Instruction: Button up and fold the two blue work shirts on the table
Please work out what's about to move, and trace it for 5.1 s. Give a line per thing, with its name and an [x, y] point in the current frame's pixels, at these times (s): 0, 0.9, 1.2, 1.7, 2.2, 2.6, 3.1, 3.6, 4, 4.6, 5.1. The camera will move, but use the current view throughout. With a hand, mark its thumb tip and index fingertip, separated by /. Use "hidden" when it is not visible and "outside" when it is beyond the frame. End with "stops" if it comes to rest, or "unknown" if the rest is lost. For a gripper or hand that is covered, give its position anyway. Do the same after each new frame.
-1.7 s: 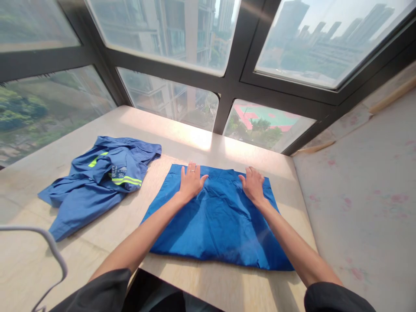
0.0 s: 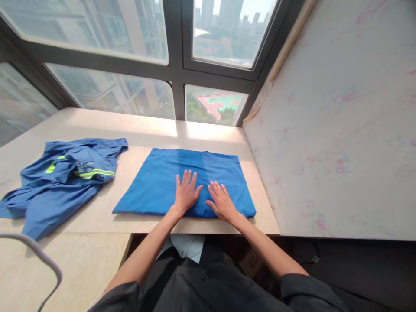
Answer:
bright blue work shirt with yellow stripes: [190, 182] [190, 182] [190, 182] [190, 182] [190, 182] [190, 182] [199, 189] [204, 192] [195, 196] [196, 186] [207, 187]
left hand: [200, 186]/[194, 173] [163, 190]/[157, 179] [163, 190]/[157, 179] [140, 191]/[147, 191] [106, 208]/[104, 204] [109, 230]/[111, 227] [131, 200]/[126, 201] [168, 208]/[176, 193] [135, 212]/[133, 197] [205, 211]/[216, 200] [225, 208]/[231, 198]
right hand: [207, 201]/[207, 185] [228, 216]/[225, 201] [235, 218]/[228, 208] [241, 217]/[235, 209] [228, 205]/[232, 209] [161, 188]/[161, 186] [139, 166]/[149, 163] [159, 165]/[163, 160] [152, 156]/[154, 153] [189, 155]/[197, 155] [213, 166]/[215, 166]

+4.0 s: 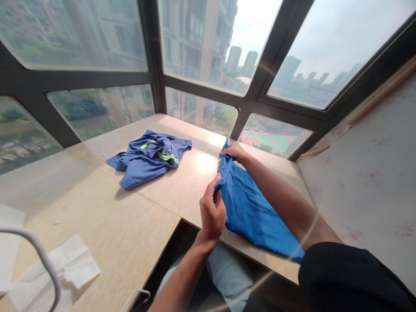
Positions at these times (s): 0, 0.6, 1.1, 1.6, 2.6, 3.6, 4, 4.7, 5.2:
bright blue work shirt with yellow stripes: [250, 206] [250, 198] [257, 205] [263, 205] [262, 207] [269, 209] stops
left hand: [219, 189]/[223, 176] [271, 220]/[286, 214] [283, 233]/[291, 225] [290, 245]/[300, 238] [302, 258]/[302, 245] [230, 224]/[249, 216] [236, 203]/[231, 194] [259, 216]/[251, 198] [255, 221]/[250, 203]
right hand: [221, 156]/[223, 154] [254, 165]/[260, 167] [269, 185]/[268, 187] [281, 186]/[280, 185] [279, 187]/[281, 180] [267, 204]/[269, 195] [266, 205]/[268, 197] [238, 174]/[240, 166] [239, 175]/[240, 167]

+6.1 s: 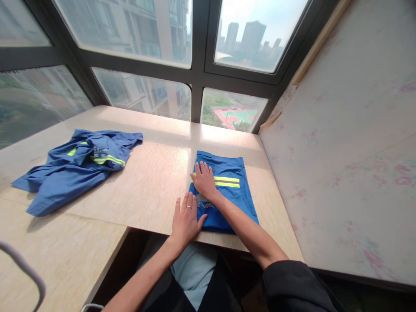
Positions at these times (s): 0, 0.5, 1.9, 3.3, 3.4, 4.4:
bright blue work shirt with yellow stripes: [223, 192] [223, 192] [219, 192] [255, 187] stops
left hand: [204, 212]/[195, 196] [207, 215]/[195, 196] [211, 197]/[204, 183] [243, 180]/[235, 168] [243, 180]/[235, 168] [244, 189]/[243, 180]
right hand: [191, 174]/[196, 163] [222, 191]/[224, 179] [236, 231]/[240, 210] [270, 214]/[273, 206] [270, 214]/[272, 207] [272, 224]/[280, 215]

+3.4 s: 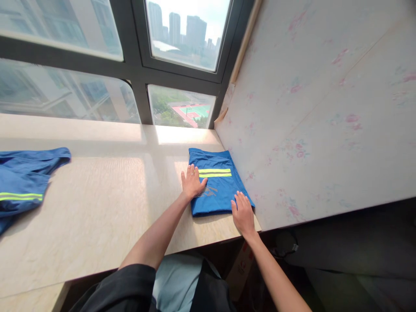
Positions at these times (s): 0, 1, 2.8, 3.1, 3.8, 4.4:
purplish-blue work shirt with yellow stripes: [23, 182] [23, 182] [68, 231] [46, 246] [61, 246] [101, 246]
left hand: [206, 178]/[198, 167] [208, 186]/[207, 177] outside outside outside outside
right hand: [233, 202]/[233, 195] [235, 209]/[241, 199] [132, 174]/[128, 175] [127, 171]/[136, 170] [190, 204]/[198, 205] [144, 191]/[144, 190]

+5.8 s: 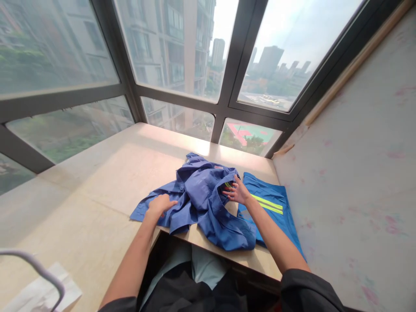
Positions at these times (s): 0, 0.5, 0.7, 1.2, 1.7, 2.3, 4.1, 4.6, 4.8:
purplish-blue work shirt with yellow stripes: [202, 199] [201, 198] [203, 196] [204, 196] [198, 202] [195, 190] [190, 185] [199, 186] [192, 189]
left hand: [176, 200]/[169, 202] [185, 173]/[184, 170] [176, 161]/[175, 164] [205, 158]/[200, 163] [179, 165]/[177, 161] [164, 165]/[160, 159] [186, 224]/[181, 199] [152, 222]/[163, 215] [158, 225]/[158, 212]

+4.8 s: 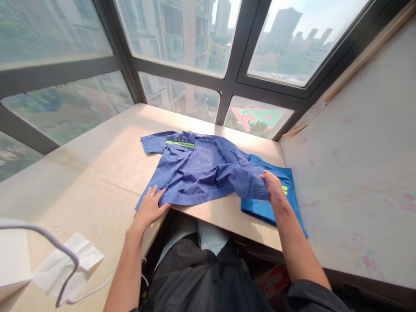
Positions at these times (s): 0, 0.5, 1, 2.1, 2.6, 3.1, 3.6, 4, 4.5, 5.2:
purplish-blue work shirt with yellow stripes: [198, 169] [211, 175] [203, 173] [203, 173] [201, 170] [198, 171] [191, 177] [191, 179] stops
left hand: [166, 202]/[165, 191] [159, 202]/[155, 197] [138, 174]/[136, 173] [182, 196]/[180, 196] [189, 198]/[184, 192] [176, 200]/[174, 190] [121, 214]/[123, 206] [146, 210]/[140, 205] [160, 166]/[151, 165] [165, 153]/[162, 149]
right hand: [260, 175]/[260, 172] [302, 178]/[301, 176] [263, 186]/[259, 178] [228, 175]/[233, 171] [195, 180]/[196, 181] [186, 181]/[187, 180] [204, 181]/[206, 177] [197, 193]/[198, 182] [197, 171]/[199, 164] [203, 164]/[206, 161]

